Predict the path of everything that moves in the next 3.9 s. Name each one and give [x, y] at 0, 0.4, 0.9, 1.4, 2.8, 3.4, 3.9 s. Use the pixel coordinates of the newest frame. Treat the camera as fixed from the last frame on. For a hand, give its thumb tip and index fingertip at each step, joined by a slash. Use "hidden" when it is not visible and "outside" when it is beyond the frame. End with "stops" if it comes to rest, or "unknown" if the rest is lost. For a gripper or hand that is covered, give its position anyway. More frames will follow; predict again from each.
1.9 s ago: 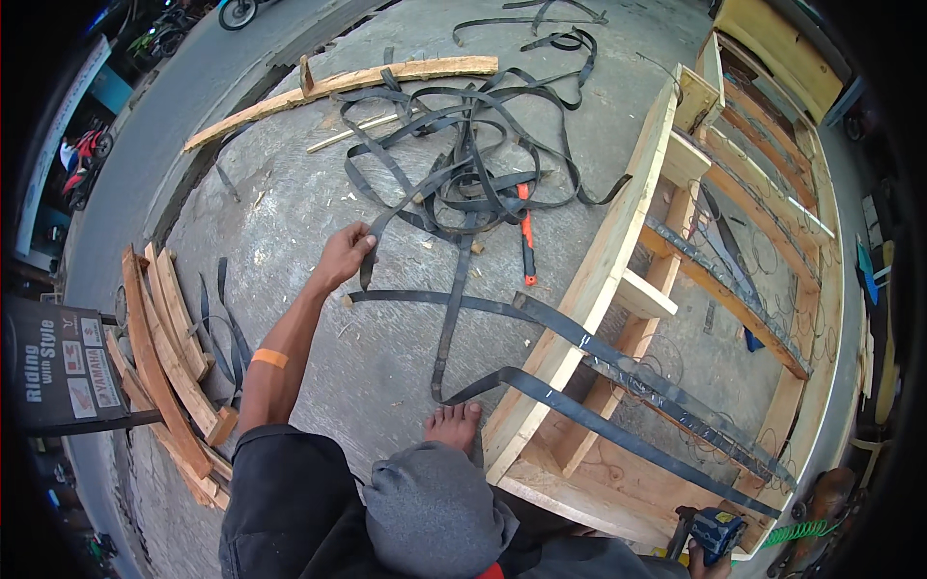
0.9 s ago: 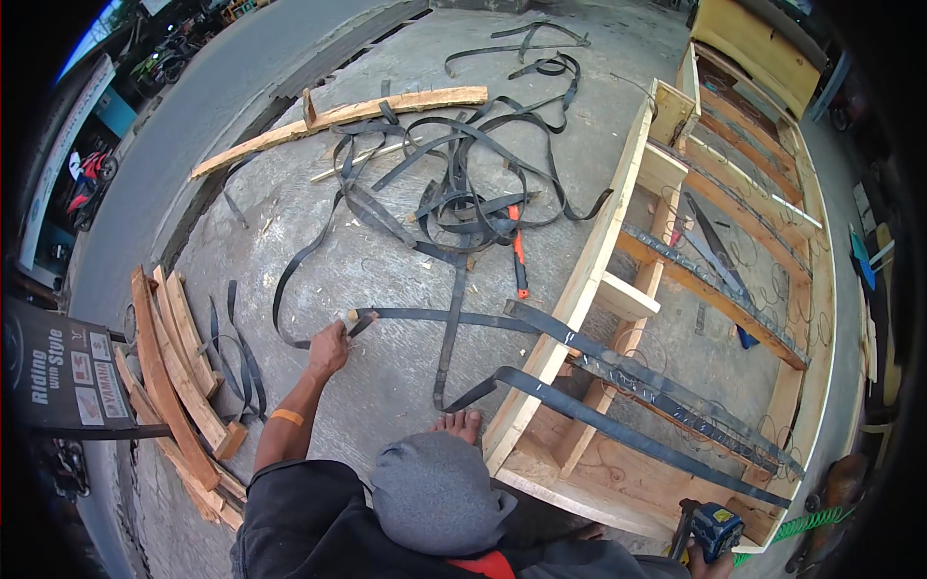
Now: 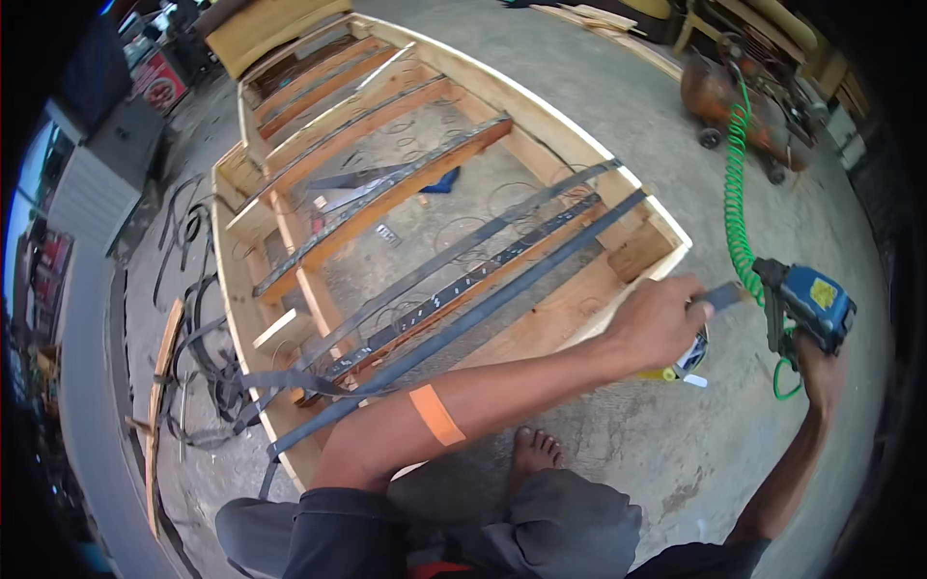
blue pneumatic staple gun: [808, 301] [751, 256] [703, 210] [698, 204] [698, 203] [696, 212] [704, 214]
green coiled air hose: [736, 203] [742, 178] [726, 151] [729, 149] [727, 145] [722, 150] [731, 151]
black rubber strap: [340, 388] [406, 363] [469, 353] [480, 354] [468, 358] stops
left hand: [699, 306]/[688, 299] [650, 248]/[639, 251] stops
right hand: [799, 328]/[799, 314] [759, 283]/[766, 277] [716, 234]/[718, 225] [708, 229]/[703, 213] [709, 229]/[706, 214] [705, 235]/[704, 220] [706, 240]/[698, 222]

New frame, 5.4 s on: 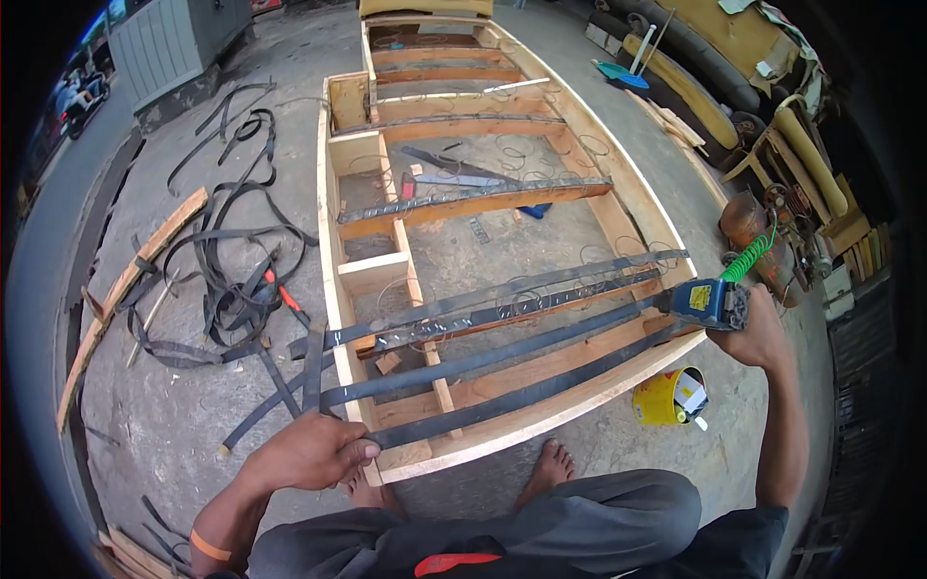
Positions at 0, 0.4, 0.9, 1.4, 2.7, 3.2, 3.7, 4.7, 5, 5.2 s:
blue pneumatic staple gun: [707, 303] [626, 397] [486, 437] [522, 527] [428, 518] [433, 493] [422, 482] [443, 479] [437, 482] [437, 483]
green coiled air hose: [747, 259] [616, 286] [561, 329] [643, 317] [584, 320] [509, 346] [493, 348] [528, 355] [522, 355] [515, 355]
black rubber strap: [485, 411] [445, 427] [438, 444] [449, 453] [457, 459] [454, 473] [461, 469] [470, 453] stops
left hand: [380, 449]/[359, 462] [354, 442]/[340, 455] [329, 446]/[321, 468] [322, 459]/[306, 481] [334, 465]/[324, 479] [335, 462]/[326, 475] [338, 461]/[333, 479] stops
right hand: [712, 331]/[718, 315] [614, 430]/[622, 353] [499, 477]/[489, 427] [567, 520]/[558, 495] [459, 528]/[435, 478] [444, 510]/[428, 449] [437, 498]/[417, 447] [458, 501]/[434, 451] [449, 496]/[431, 451] [446, 496]/[432, 453]

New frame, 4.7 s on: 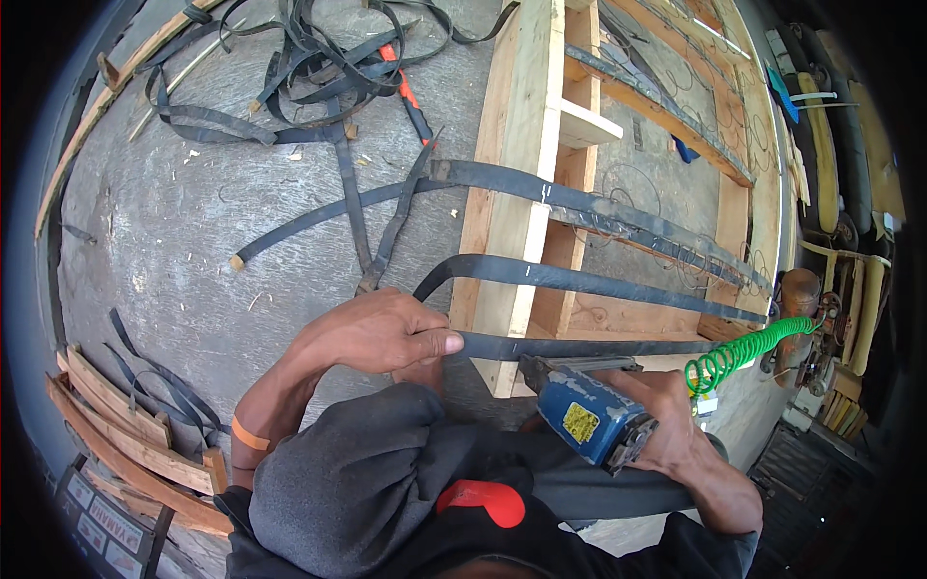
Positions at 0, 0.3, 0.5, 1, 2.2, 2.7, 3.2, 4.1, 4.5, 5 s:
blue pneumatic staple gun: [587, 413] [582, 415] [582, 416] [600, 410] [599, 429] [698, 422] [657, 416] [621, 398] [603, 401] [603, 403]
green coiled air hose: [744, 349] [743, 346] [738, 342] [745, 349] [767, 345] [785, 377] [766, 367] [727, 386] stops
black rubber strap: [547, 276] [547, 276] [547, 276] [547, 276] [547, 276] [547, 276] [547, 276] [487, 257] [557, 285] [496, 265]
left hand: [460, 344]/[431, 352] [460, 343]/[429, 357] [463, 345]/[429, 360] [461, 342]/[427, 356] [458, 343]/[426, 354] [520, 315]/[526, 270] [628, 261]/[656, 198] [336, 175]/[313, 173] unknown
right hand: [589, 439]/[592, 379] [585, 433]/[591, 379] [585, 433]/[591, 381] [593, 439]/[601, 371] [624, 446]/[615, 397] [704, 448]/[708, 441] [666, 437]/[666, 425] [625, 421]/[633, 397] [611, 421]/[618, 397] [613, 419]/[618, 393]

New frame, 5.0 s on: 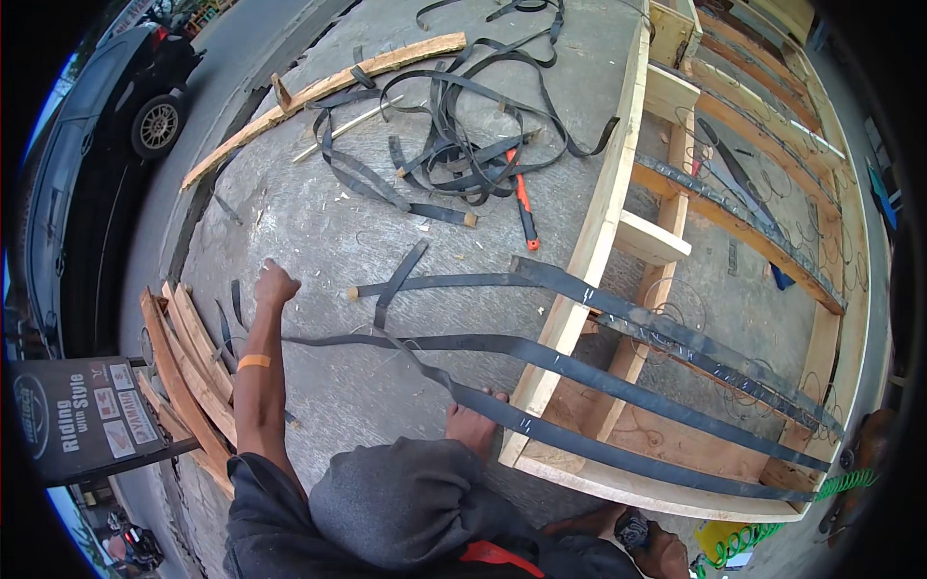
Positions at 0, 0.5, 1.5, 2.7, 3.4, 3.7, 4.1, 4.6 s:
blue pneumatic staple gun: [630, 528] [632, 533] [771, 561] hidden hidden hidden hidden hidden
green coiled air hose: [760, 533] [757, 536] [844, 499] [848, 492] stops
black rubber strap: [352, 169] [338, 168] [671, 262] [859, 386] hidden [839, 396] [394, 446] [218, 355]
left hand: [297, 279]/[275, 263] [424, 231]/[427, 216] [820, 347]/[817, 340] [843, 385]/[839, 372] [761, 340]/[750, 324] [655, 251]/[648, 240] [211, 314]/[207, 313] [230, 397]/[230, 404]
right hand: [632, 546]/[649, 524] [632, 549]/[646, 525] [761, 578]/[772, 563] [798, 494]/[798, 489] unknown

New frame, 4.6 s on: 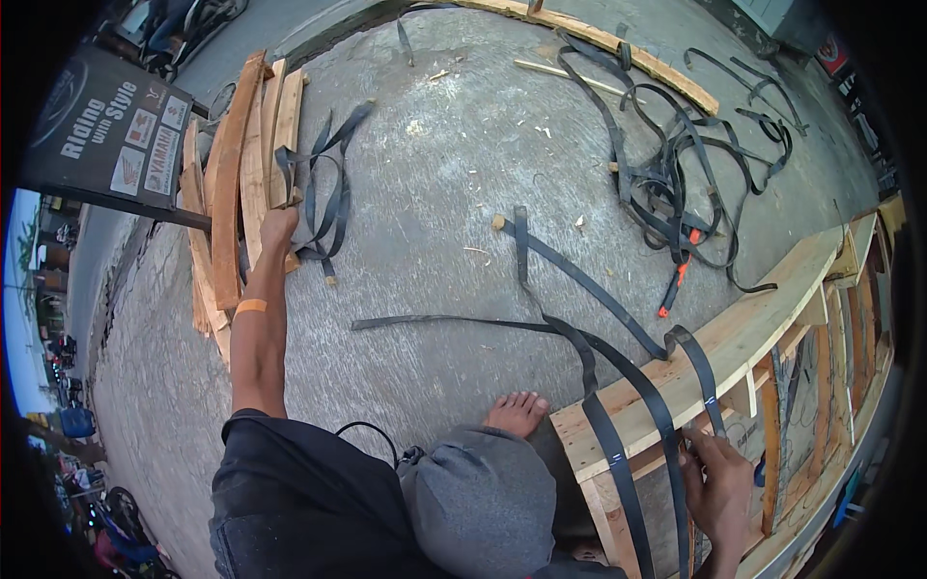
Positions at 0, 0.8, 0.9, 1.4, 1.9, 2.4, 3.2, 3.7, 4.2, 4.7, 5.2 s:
blue pneumatic staple gun: hidden hidden hidden hidden hidden hidden hidden hidden hidden outside [792, 564]
black rubber strap: [316, 166] [359, 144] [359, 144] hidden hidden hidden hidden hidden hidden hidden hidden
black rubber strap: hidden [658, 189] [663, 191] [832, 463] hidden [760, 503] [743, 522] [799, 443] [805, 418] [793, 410] [791, 409]
left hand: [284, 210]/[275, 216] [682, 241]/[660, 227] [678, 225]/[658, 213] unknown
right hand: [691, 462]/[693, 436] [686, 511]/[696, 488] [689, 512]/[700, 489] [807, 485]/[862, 417] unknown

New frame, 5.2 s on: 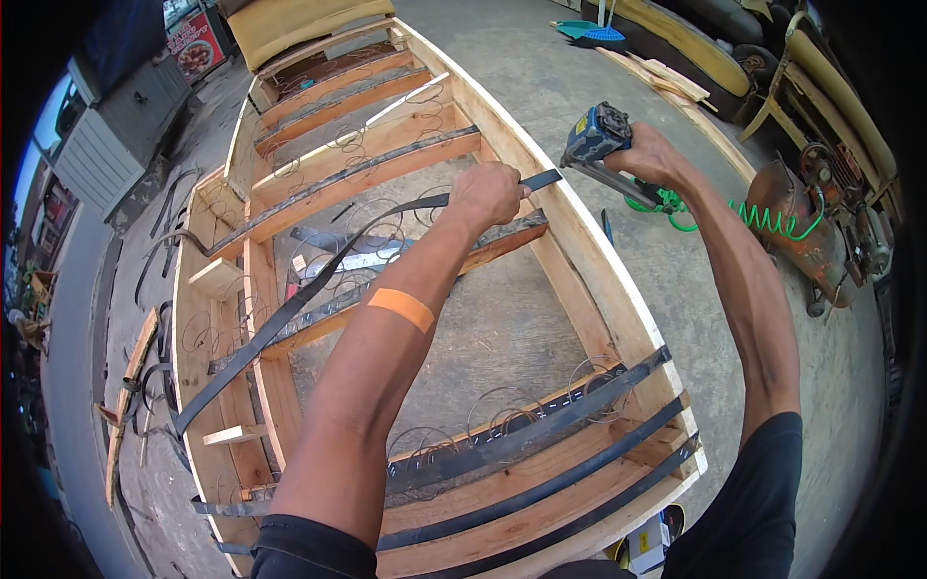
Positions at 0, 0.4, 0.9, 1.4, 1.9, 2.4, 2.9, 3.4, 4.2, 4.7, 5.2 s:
blue pneumatic staple gun: [597, 138] [581, 131] [579, 128] [578, 134] [566, 137] [588, 218] [452, 386] [290, 541] [322, 517] [264, 523] [244, 555]
green coiled air hose: [731, 214] [660, 280] [658, 262] [665, 295] [690, 290] [728, 436] hidden [53, 452] [138, 388] [65, 392] [159, 541]
black rubber strap: [301, 298] [295, 302] [295, 303] [289, 306] [289, 303] [256, 342] [233, 356] [200, 336] [205, 353] [269, 321] [294, 281]
left hand: [525, 190]/[508, 192] [528, 189]/[508, 192] [526, 190]/[506, 192] [525, 188]/[505, 190] [515, 177]/[496, 166] [190, 360]/[179, 336] [189, 403]/[190, 381] [154, 376]/[151, 360] [156, 378]/[154, 362] [190, 385]/[188, 367] [186, 379]/[184, 358]
right hand: [610, 163]/[617, 158] [598, 156]/[608, 155] [600, 151]/[612, 150] [602, 159]/[611, 158] [594, 160]/[606, 160] [607, 241]/[619, 229] [479, 430]/[466, 376] [301, 560]/[277, 520] [328, 531]/[317, 492] [282, 542]/[259, 497] [277, 568]/[248, 530]

